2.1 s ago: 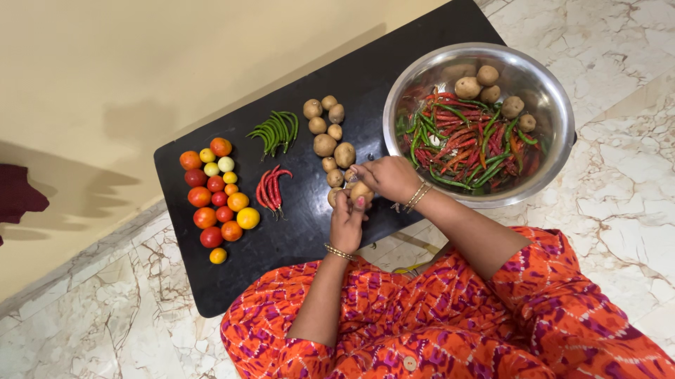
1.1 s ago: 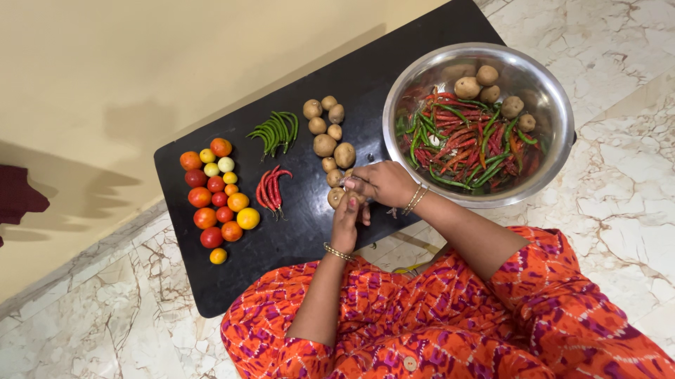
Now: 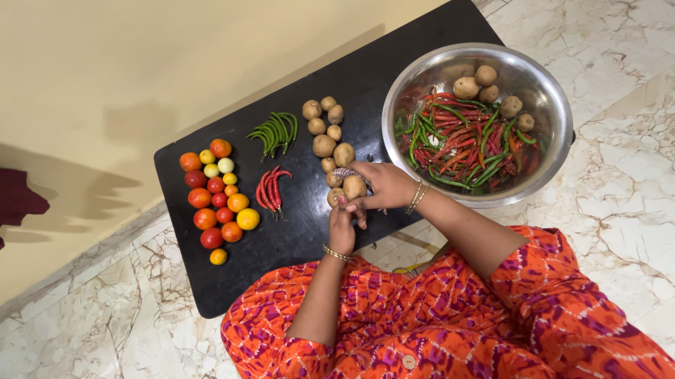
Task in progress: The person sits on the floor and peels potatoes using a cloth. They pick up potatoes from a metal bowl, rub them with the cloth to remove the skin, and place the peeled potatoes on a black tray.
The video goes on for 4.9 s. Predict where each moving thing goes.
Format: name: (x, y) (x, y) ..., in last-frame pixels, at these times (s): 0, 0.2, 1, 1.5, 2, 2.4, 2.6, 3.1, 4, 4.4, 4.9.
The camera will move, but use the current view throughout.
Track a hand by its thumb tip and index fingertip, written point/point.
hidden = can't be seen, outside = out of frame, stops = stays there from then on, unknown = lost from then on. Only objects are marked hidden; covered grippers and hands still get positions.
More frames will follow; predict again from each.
patterned purple cloth: (346, 173) (345, 173) (342, 190) (343, 186) (339, 185) (337, 184) (335, 181) (337, 181) (341, 178) (341, 182) (350, 183)
oval brown potato: (354, 187) (353, 187) (350, 200) (347, 199) (347, 197) (346, 199) (345, 197) (342, 194) (353, 189) (355, 191) (341, 197)
left hand: (341, 197)/(361, 214) (337, 195)/(358, 214) (329, 195)/(355, 199) (325, 192)/(351, 205) (327, 192)/(354, 201) (325, 191)/(354, 204) (324, 191)/(354, 206) (322, 190)/(350, 204) (337, 195)/(365, 212) (341, 195)/(359, 199) (352, 200)/(338, 196)
right hand: (351, 209)/(348, 165) (349, 209)/(349, 167) (347, 195)/(342, 187) (345, 216)/(347, 183) (343, 213)/(350, 184) (345, 200)/(353, 189) (345, 197)/(350, 187) (345, 199)/(341, 180) (348, 210)/(346, 172) (347, 201)/(348, 178) (353, 187)/(349, 177)

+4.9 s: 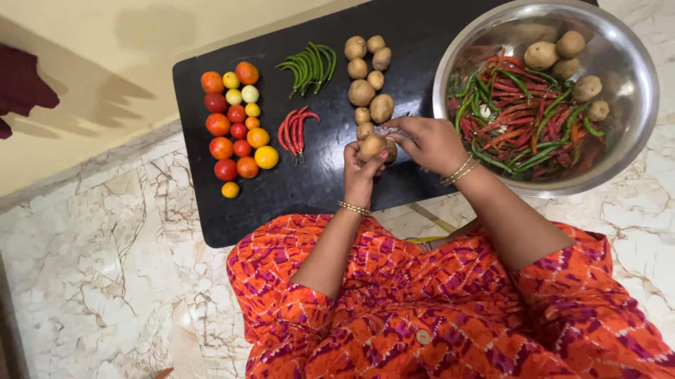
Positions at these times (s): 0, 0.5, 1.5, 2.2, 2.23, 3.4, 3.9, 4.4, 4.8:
patterned purple cloth: (388, 132) (397, 154) (401, 163) (663, 67) (665, 67) (579, 153) (575, 149) (454, 91) (399, 128)
oval brown potato: (371, 146) (391, 168) (390, 174) (397, 176) stops
small brown potato: (598, 111) (598, 111) (598, 111) (598, 111) (598, 111) hidden hidden hidden (396, 157)
left hand: (383, 152)/(368, 145) (406, 177)/(386, 167) (395, 179)/(377, 181) (393, 179)/(382, 184) (393, 179)/(382, 184) (400, 183)/(383, 189) (400, 185)/(384, 191) (404, 172)/(389, 181) (408, 174)/(393, 174)
right hand: (390, 138)/(388, 126) (396, 166)/(397, 152) (401, 172)/(404, 160) (647, 68)/(642, 73) (645, 73)/(647, 75) (592, 116)/(607, 114) (587, 102)/(606, 86) (451, 106)/(451, 107) (389, 138)/(406, 148)

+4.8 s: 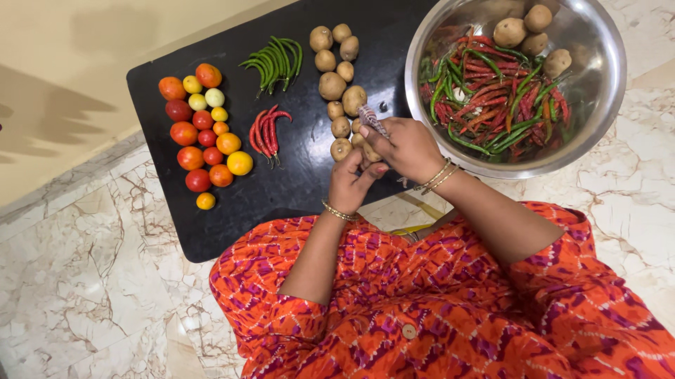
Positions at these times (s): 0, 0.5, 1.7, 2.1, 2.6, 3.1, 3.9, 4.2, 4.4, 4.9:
patterned purple cloth: (371, 120) (374, 122) (366, 132) (363, 131) (372, 133) (370, 140) (365, 155) (380, 142) (381, 134) (389, 187)
small brown potato: (371, 151) (371, 156) (360, 159) (358, 156) hidden hidden hidden (367, 154) (370, 153) (374, 161)
left hand: (385, 166)/(371, 167) (376, 162)/(370, 165) (368, 157)/(364, 144) (364, 155)/(355, 138) (368, 153)/(359, 143) (371, 158)/(365, 145) (356, 165)/(362, 145) (374, 162)/(367, 151) (377, 164)/(365, 158) (385, 175)/(361, 174)
right hand: (362, 132)/(380, 139) (358, 135)/(390, 147) (355, 152)/(370, 129) (356, 150)/(370, 135) (356, 138)/(361, 131) (363, 139)/(370, 136) (355, 163)/(367, 138) (360, 141)/(374, 139) (363, 133)/(369, 142) (367, 135)/(368, 157)

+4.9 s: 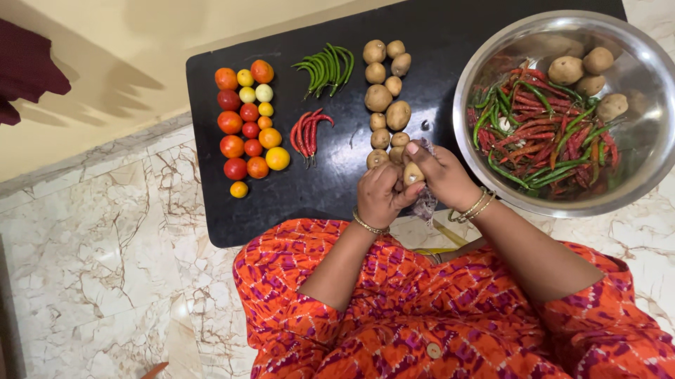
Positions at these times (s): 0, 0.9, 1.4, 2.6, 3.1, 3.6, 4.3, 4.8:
patterned purple cloth: (425, 200) (435, 141) (431, 143) (422, 147) (424, 146) (424, 147) (433, 139) (430, 143)
small brown potato: (413, 173) (418, 164) (416, 167) (415, 172) (415, 172) (415, 171) (414, 157) (401, 154)
left hand: (425, 187)/(399, 183) (421, 180)/(416, 163) (421, 184)/(408, 169) (421, 185)/(405, 178) (421, 186)/(408, 174) (422, 184)/(407, 176) (413, 168)/(404, 150) (403, 160)/(398, 139)
right hand: (412, 147)/(409, 168) (417, 137)/(416, 158) (412, 141)/(413, 157) (407, 149)/(416, 164) (408, 147)/(412, 160) (407, 149)/(414, 163) (415, 136)/(425, 160) (413, 146)/(419, 166)

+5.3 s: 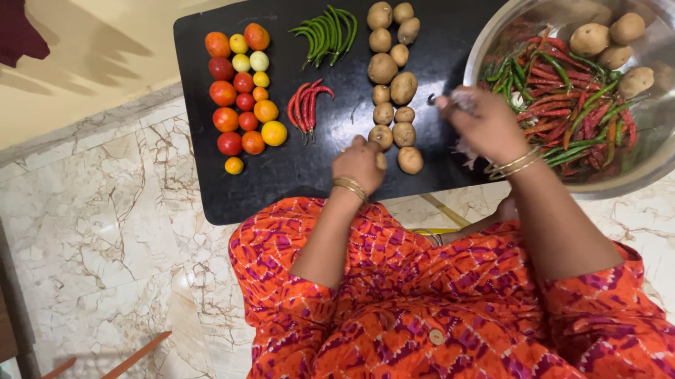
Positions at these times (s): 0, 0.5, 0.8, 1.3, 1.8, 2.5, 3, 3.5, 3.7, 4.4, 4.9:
patterned purple cloth: (462, 103) outside (660, 111) (631, 64) (633, 55) (405, 133) (402, 124) (360, 174) (361, 171) (365, 135) (369, 147)
spotted brown potato: (636, 81) (636, 81) (636, 81) hidden hidden (409, 153) hidden hidden hidden (388, 131) hidden
left hand: (379, 161)/(377, 151) (386, 169)/(383, 152) (391, 172)/(388, 154) (400, 166)/(390, 156) (405, 159)/(396, 153) (416, 159)/(397, 125) (403, 149)/(387, 119) (412, 159)/(417, 129) (414, 155)/(414, 121) (404, 146)/(401, 121) (404, 157)/(400, 135)
right hand: (438, 104)/(449, 117) outside outside (624, 62)/(655, 67) (617, 59)/(662, 59) (392, 142)/(404, 120) (384, 144)/(401, 112) (365, 178)/(355, 156) (365, 175)/(353, 143) (375, 150)/(371, 103) (383, 154)/(376, 139)

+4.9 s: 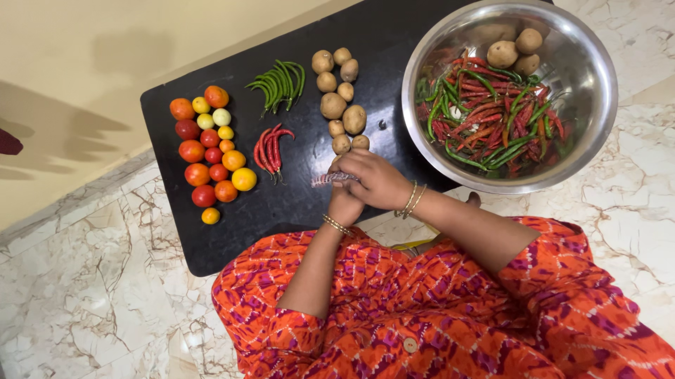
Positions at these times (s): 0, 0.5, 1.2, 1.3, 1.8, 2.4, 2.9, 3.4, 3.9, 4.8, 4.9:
patterned purple cloth: (333, 179) (347, 162) (340, 160) (341, 165) (339, 165) (325, 174) (336, 182) (347, 184) (351, 184) (337, 168) (333, 167)
spotted brown potato: hidden hidden (341, 151) (341, 153) (341, 166) (336, 173) (335, 177) (348, 172) (351, 173) (346, 167) (342, 170)
left hand: (370, 182)/(362, 164) (391, 209)/(392, 197) (330, 169)/(340, 157) (323, 164)/(332, 151) (324, 163)/(331, 160) (311, 171)/(327, 159) (314, 160)/(328, 149) (327, 157)/(353, 164) (334, 165)/(350, 163) (328, 160)/(332, 144) (325, 162)/(324, 143)
right hand: (345, 184)/(335, 172) (352, 156)/(348, 169) (346, 162)/(344, 138) (346, 173)/(337, 149) (349, 182)/(335, 150) (336, 193)/(326, 160) (342, 194)/(321, 169) (352, 183)/(336, 160) (353, 188)/(326, 166) (341, 189)/(335, 137) (340, 193)/(333, 139)

